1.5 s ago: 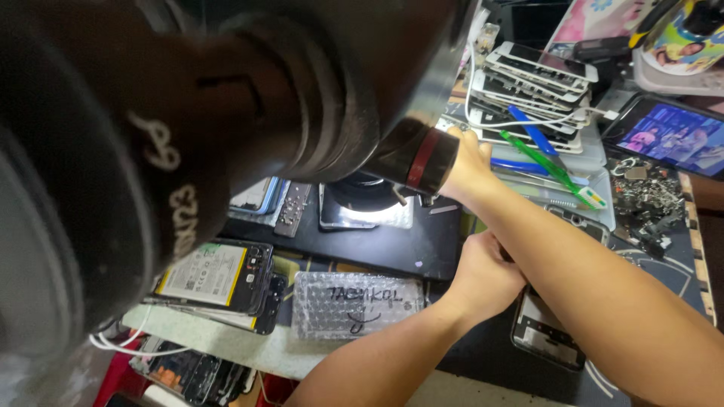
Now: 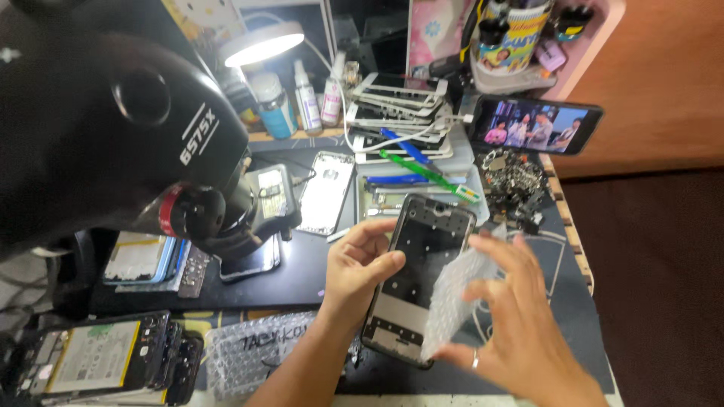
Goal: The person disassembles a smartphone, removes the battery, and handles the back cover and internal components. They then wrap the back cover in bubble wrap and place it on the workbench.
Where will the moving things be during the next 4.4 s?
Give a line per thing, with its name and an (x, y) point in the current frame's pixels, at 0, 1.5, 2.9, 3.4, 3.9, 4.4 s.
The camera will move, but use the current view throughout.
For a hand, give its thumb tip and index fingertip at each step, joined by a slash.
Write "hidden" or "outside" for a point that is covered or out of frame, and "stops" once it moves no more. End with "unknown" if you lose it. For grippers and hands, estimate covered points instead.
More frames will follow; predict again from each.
black phone frame with dotted inner panel: (416, 279) (409, 255) (436, 312) (442, 335) (441, 342) (450, 353)
plain bubble wrap sleeve: (458, 294) (449, 363) (447, 356) (444, 349) (441, 346) (450, 353)
left hand: (402, 257)/(402, 225) (389, 261)/(356, 194) (406, 252)/(403, 239) (427, 278)/(425, 263) (441, 298)/(441, 277) (445, 302)/(439, 286)
right hand: (434, 355)/(471, 290) (452, 310)/(444, 287) (439, 317)/(431, 301) (444, 310)/(434, 296) (452, 309)/(442, 293) (464, 303)/(474, 279)

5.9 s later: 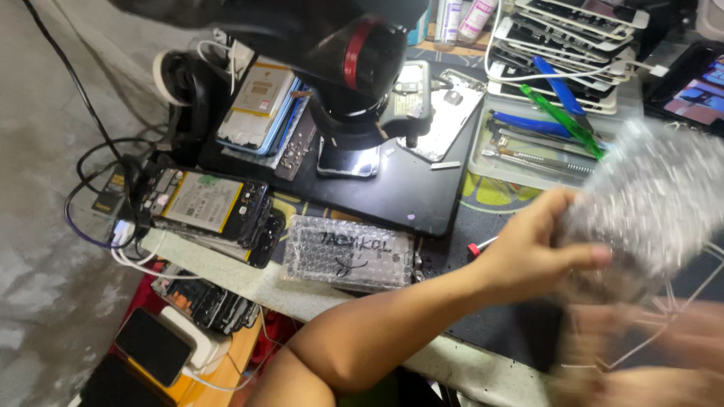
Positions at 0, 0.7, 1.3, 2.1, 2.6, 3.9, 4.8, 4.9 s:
plain bubble wrap sleeve: (647, 209) (612, 202) (652, 242) (224, 83) (262, 90) (279, 117) stops
bubble wrap sleeve with writing and a smiley: (348, 253) (348, 253) (348, 253) (353, 246) (351, 252) (688, 185) (561, 217) (511, 242)
left hand: (609, 255)/(597, 218) (583, 226)/(574, 190) (585, 284)/(588, 232) (213, 89)/(192, 43) (246, 90)/(235, 54) outside/(515, 335) outside/(549, 334) (524, 398)/(534, 316)
right hand: (607, 321)/(618, 311) (360, 363)/(353, 352) (456, 313)/(461, 302) (376, 288)/(390, 265) (379, 293)/(392, 247) (702, 255)/(648, 210) (573, 266)/(578, 218) (539, 297)/(538, 239)

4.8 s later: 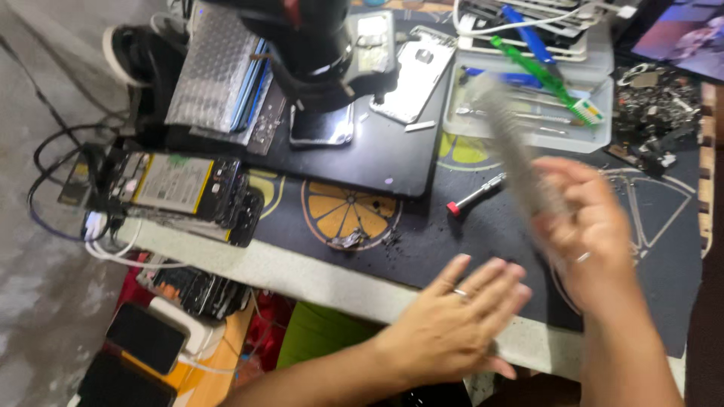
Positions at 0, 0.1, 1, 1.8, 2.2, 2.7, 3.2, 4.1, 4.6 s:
bubble wrap sleeve with writing and a smiley: (520, 164) (471, 194) (398, 234) (392, 299) (374, 307) (369, 307) (538, 162) (496, 174) (499, 173)
red-capped precision screwdriver: (481, 193) (481, 193) (481, 193) (509, 174) (495, 146) stops
left hand: (515, 377)/(519, 285) (499, 350)/(505, 270) (437, 316)/(438, 283) (468, 179)/(461, 180) (523, 223)/(520, 183) (514, 263)/(493, 183) (457, 282)/(437, 219) (470, 340)/(468, 260) (492, 381)/(504, 330)
right hand: (539, 215)/(544, 167) (505, 249)/(505, 192) (426, 303)/(443, 230) (417, 370)/(443, 291) (410, 374)/(432, 296) (405, 376)/(420, 301) (534, 243)/(585, 189) (500, 240)/(531, 184) (507, 238)/(533, 183)

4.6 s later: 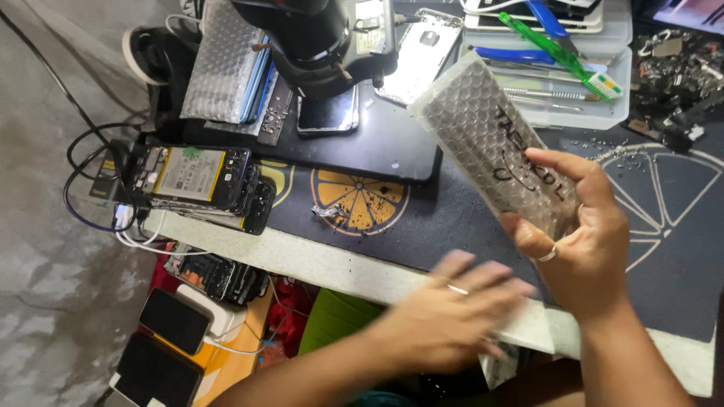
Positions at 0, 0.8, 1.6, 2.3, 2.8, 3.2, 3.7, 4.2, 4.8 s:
bubble wrap sleeve with writing and a smiley: (498, 147) (481, 149) (499, 147) (510, 161) (533, 167) (581, 224) (509, 223) stops
dark grey phone housing with camera rings: hidden hidden hidden hidden (477, 143) (475, 115) (494, 106) (571, 158) (552, 164)
left hand: (496, 358)/(509, 308) (395, 290)/(382, 279) (441, 142)/(435, 104) (471, 160)/(478, 153) (414, 100)/(417, 109) (393, 88)/(404, 93) (417, 110)/(417, 109) (519, 240)/(524, 229) (497, 195)/(504, 122)
right hand: (507, 215)/(536, 157) (493, 210)/(520, 158) (504, 223)/(539, 141) (510, 224)/(549, 123) (525, 226)/(570, 124) (558, 251)/(618, 176) (565, 172)/(572, 148) (635, 161)/(574, 147) (598, 174)/(568, 148)

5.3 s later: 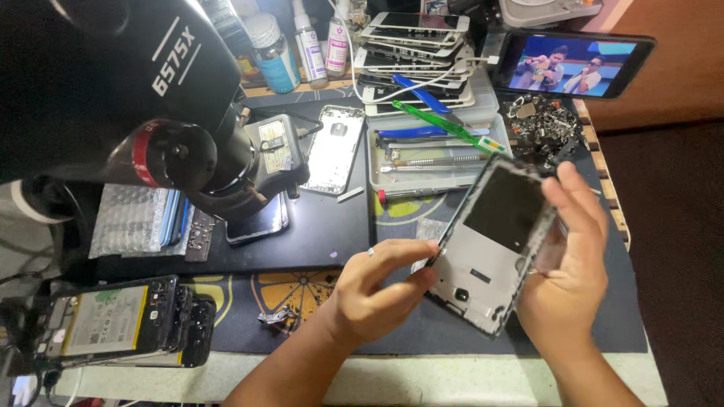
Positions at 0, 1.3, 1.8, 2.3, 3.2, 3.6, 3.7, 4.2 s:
dark grey phone housing with camera rings: (490, 243) (474, 210) (468, 214) (468, 216) (467, 220) (490, 221) (549, 214) (574, 215)
left hand: (429, 270)/(408, 283) (425, 240)/(430, 209) (423, 236)/(426, 212) (423, 236)/(427, 215) (421, 237)/(428, 220) (425, 240)/(426, 224) (393, 217)/(391, 210) (393, 200)/(391, 199)
right hand: (509, 245)/(547, 187) (503, 217)/(487, 205) (492, 229)/(476, 215) (491, 236)/(474, 214) (501, 251)/(477, 211) (516, 231)/(503, 209) (576, 212)/(570, 207) (600, 203)/(584, 191)

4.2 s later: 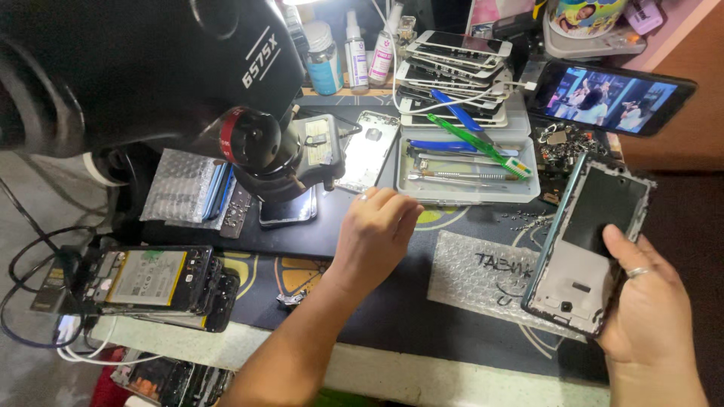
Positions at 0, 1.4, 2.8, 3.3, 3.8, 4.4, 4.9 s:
dark grey phone housing with camera rings: (588, 246) (577, 243) (468, 280) stops
thin metal scraping tool: hidden (468, 137) (413, 356) (410, 357) (404, 363) (412, 368) (414, 348)
left hand: (415, 209)/(413, 208) (444, 158)/(459, 137) (431, 320)/(424, 318) (430, 320)/(423, 320) (425, 322)/(422, 320) (432, 322)/(427, 320) (435, 311)/(432, 303)
right hand: (616, 237)/(602, 224) (597, 234)/(592, 218) (470, 287)/(480, 243) stops

